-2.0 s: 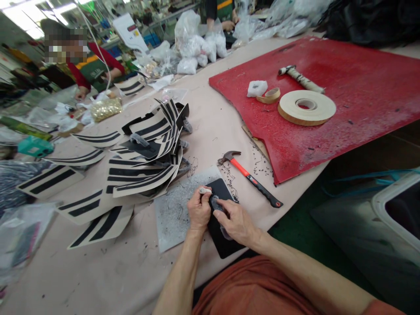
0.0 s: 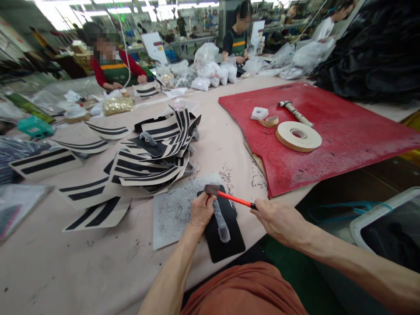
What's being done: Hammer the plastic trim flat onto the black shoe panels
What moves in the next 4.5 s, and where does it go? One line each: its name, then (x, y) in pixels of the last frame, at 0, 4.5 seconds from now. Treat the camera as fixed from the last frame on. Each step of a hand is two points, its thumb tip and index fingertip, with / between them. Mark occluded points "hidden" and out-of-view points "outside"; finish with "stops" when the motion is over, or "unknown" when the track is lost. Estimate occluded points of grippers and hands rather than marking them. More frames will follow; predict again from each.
claw hammer with orange and black handle: (246, 203) (253, 191)
small white-wrapped punch tool: (211, 198) (210, 209)
black panel with wrapped handle and striped beige back: (222, 224) (231, 254)
left hand: (212, 196)/(214, 197) (213, 209)/(213, 207)

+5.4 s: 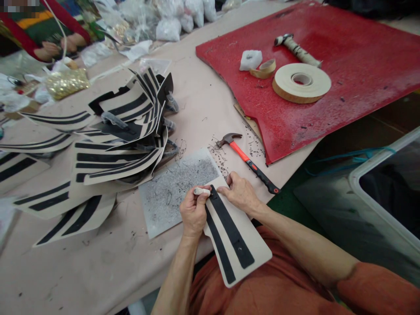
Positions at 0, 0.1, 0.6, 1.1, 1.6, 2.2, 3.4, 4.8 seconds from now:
claw hammer with orange and black handle: (248, 161) (248, 161) (248, 161) (247, 165) (246, 165) (247, 166) (266, 200) (223, 178)
small white-wrapped punch tool: (202, 192) (202, 192) (206, 191) (205, 189) (202, 188) (207, 192) (209, 192) (180, 195)
left hand: (206, 192)/(206, 189) (206, 192)/(206, 189) (208, 193)/(210, 190) (208, 192)/(211, 191) (204, 191)/(207, 188) (210, 195)/(213, 190) (211, 196)/(215, 193) (183, 195)/(185, 194)
right hand: (220, 188)/(228, 184) (220, 188)/(228, 184) (222, 188)/(229, 184) (249, 169)/(249, 163) (220, 191)/(223, 179) (249, 175)/(250, 169) (263, 210)/(270, 212) (227, 202)/(227, 189)

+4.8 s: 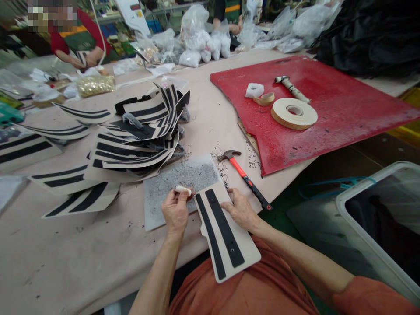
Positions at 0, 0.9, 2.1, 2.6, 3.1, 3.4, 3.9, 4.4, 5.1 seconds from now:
small white-wrapped punch tool: (184, 190) (178, 194) (178, 194) (176, 188) (178, 181) (180, 180) (166, 183) (162, 193) (164, 192)
black panel with wrapped handle and striped beige back: (225, 231) (200, 181) (215, 178) (221, 198) (221, 206) (221, 207) (228, 196) hidden hidden
left hand: (186, 189)/(188, 190) (180, 194)/(181, 192) (180, 194)/(181, 192) (180, 188)/(182, 187) (183, 182)/(184, 183) (185, 181)/(186, 182) (173, 180)/(174, 181) (166, 191)/(168, 194) (166, 191)/(170, 190)
right hand: (224, 203)/(225, 192) (209, 160)/(207, 160) (230, 180)/(237, 183) (226, 211)/(231, 204) (226, 224)/(220, 227) (223, 226)/(216, 230) (228, 211)/(226, 209) unknown

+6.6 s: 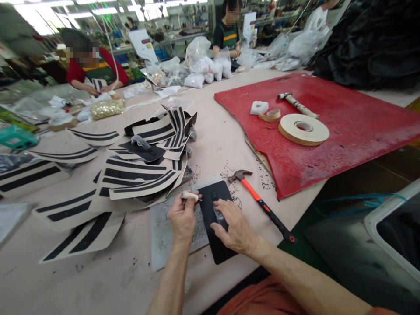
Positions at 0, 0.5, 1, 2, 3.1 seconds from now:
claw hammer with orange and black handle: (259, 200) (259, 200) (259, 200) (247, 182) (248, 188)
small white-wrapped punch tool: (191, 196) (206, 187) (208, 188) (211, 188) (213, 190)
left hand: (193, 196)/(193, 194) (209, 186)/(208, 185) (210, 188)/(212, 187) (213, 191)/(216, 190) (214, 192)/(217, 190)
right hand: (214, 225)/(212, 210) (215, 223)/(213, 208) (217, 224)/(216, 205) (247, 186)/(252, 189) (247, 190)/(251, 191)

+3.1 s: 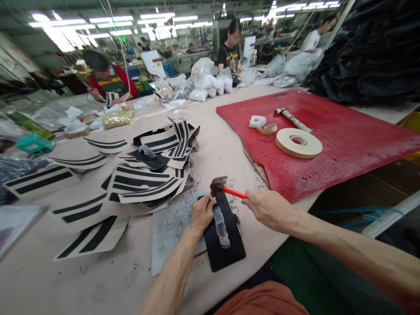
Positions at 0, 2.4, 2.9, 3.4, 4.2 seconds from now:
small white-wrapped punch tool: (213, 198) hidden (184, 218) (168, 227) (145, 242)
black panel with wrapped handle and striped beige back: (222, 231) hidden (204, 216) (225, 232) (214, 222)

